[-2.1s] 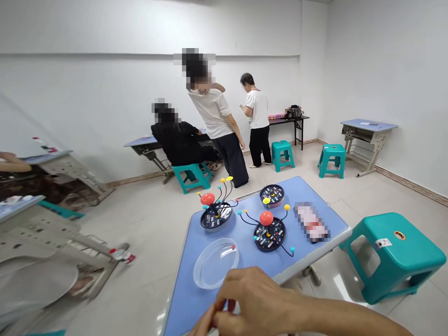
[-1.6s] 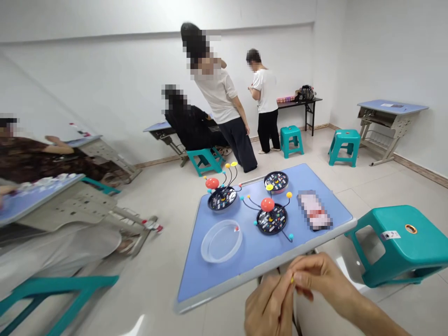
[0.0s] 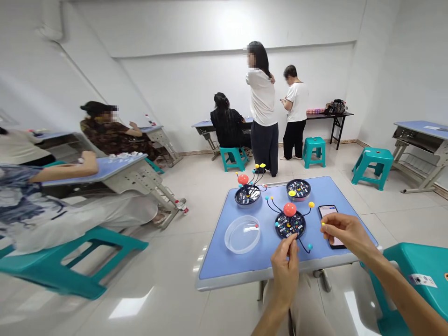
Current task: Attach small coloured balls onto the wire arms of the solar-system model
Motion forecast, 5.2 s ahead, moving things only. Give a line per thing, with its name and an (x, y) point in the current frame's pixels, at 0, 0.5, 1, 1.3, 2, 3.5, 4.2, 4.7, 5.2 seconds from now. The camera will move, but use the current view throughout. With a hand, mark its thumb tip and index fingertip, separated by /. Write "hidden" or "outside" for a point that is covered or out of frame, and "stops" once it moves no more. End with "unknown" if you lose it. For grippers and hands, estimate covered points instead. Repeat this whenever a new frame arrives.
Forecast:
small yellow ball: (323, 225) (301, 217) (300, 216) (301, 216) (302, 215) hidden (302, 215) stops
left hand: (294, 242)/(298, 236) (295, 227)/(296, 217) (297, 226)/(298, 219) (293, 223)/(296, 221) (300, 222)/(301, 211) (300, 222)/(305, 214) (301, 220)/(303, 214) (294, 242)/(295, 230) (242, 256)/(243, 244)
right hand: (320, 228)/(322, 230) (303, 217)/(301, 222) (304, 217)/(300, 222) (304, 215)/(300, 221) (305, 213)/(300, 217) (311, 212)/(308, 222) (311, 213)/(308, 221) (303, 210)/(299, 210) (235, 242)/(236, 233)

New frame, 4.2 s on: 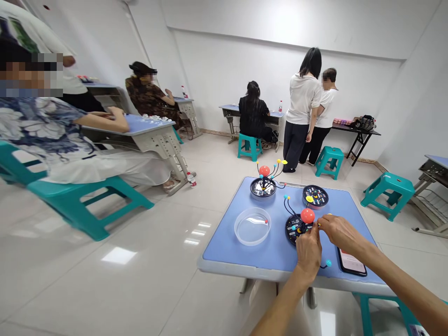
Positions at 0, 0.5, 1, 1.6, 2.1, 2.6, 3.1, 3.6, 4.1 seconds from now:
small red ball: (267, 222) (267, 222) hidden hidden (253, 249) (281, 287) (289, 297) (301, 288) (330, 239)
left hand: (315, 230)/(317, 223) (307, 251)/(310, 239) (251, 249)/(253, 237) (248, 249)/(253, 242) (236, 272)/(236, 256) (270, 300)/(282, 294) (283, 308)/(293, 303) (290, 300)/(305, 293) (300, 255)/(305, 250)
right hand: (329, 225)/(324, 233) (329, 221)/(322, 219) (244, 231)/(246, 222) (250, 235)/(252, 227) (243, 254)/(246, 257) (281, 299)/(276, 298) (294, 312)/(293, 311) (302, 297)/(294, 309) (331, 238)/(334, 242)

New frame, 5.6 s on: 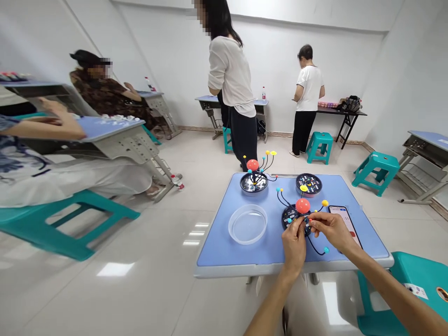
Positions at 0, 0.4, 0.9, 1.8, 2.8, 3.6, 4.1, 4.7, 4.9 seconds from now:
solar-system model with black base: (297, 219) (297, 220) (296, 220) (296, 220) (294, 222) (300, 225) (299, 223) (295, 224) (269, 222)
small yellow ball: (316, 214) (316, 214) (316, 214) (316, 214) (316, 214) (316, 214) (314, 213) (314, 213) (290, 209)
small red ball: (310, 221) (303, 217) hidden hidden hidden (305, 222) (302, 220) (300, 223) (274, 219)
red top half of the sun globe: (302, 204) (302, 204) (302, 204) (302, 204) (302, 204) (302, 204) (302, 205) (299, 205) (273, 201)
left hand: (302, 223)/(307, 218) (302, 224)/(307, 216) (302, 223)/(308, 216) (300, 226)/(310, 227) (300, 225)/(308, 224) (277, 259)/(282, 250) (284, 224)/(284, 222) (274, 230)/(278, 224) (246, 230)/(253, 225)
right hand: (308, 221)/(307, 222) (306, 219)/(302, 222) (311, 220)/(304, 223) (316, 224)/(308, 227) (318, 224)/(303, 221) (349, 233)/(344, 236) (315, 221)/(317, 229) (313, 224)/(314, 232) (291, 220)/(291, 227)

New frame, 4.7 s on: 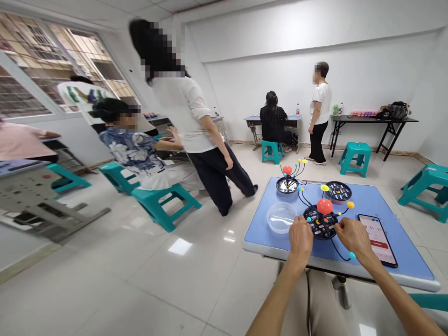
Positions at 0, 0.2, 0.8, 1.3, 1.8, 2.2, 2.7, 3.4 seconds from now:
solar-system model with black base: (321, 220) (299, 214) (282, 216) (281, 217) stops
small yellow ball: (339, 214) (317, 206) (295, 203) (293, 203) (292, 204) (292, 204) (292, 205) (293, 209)
small red ball: (326, 220) (303, 212) (283, 213) (281, 212) (281, 213) (280, 213) (280, 215) (283, 220)
red top half of the sun globe: (325, 204) (303, 197) (282, 199) (280, 198) (279, 199) (282, 197) (306, 192) (304, 185)
left hand: (302, 223)/(306, 219) (281, 217)/(285, 215) (267, 218)/(270, 221) (266, 219)/(269, 222) (267, 221)/(268, 216) stops
right hand: (339, 224)/(340, 233) (318, 217)/(317, 223) (301, 216)/(299, 220) (298, 215)/(297, 218) (296, 212)/(295, 219) (296, 212)/(294, 218) (304, 200)/(308, 195) (303, 190)/(302, 186)

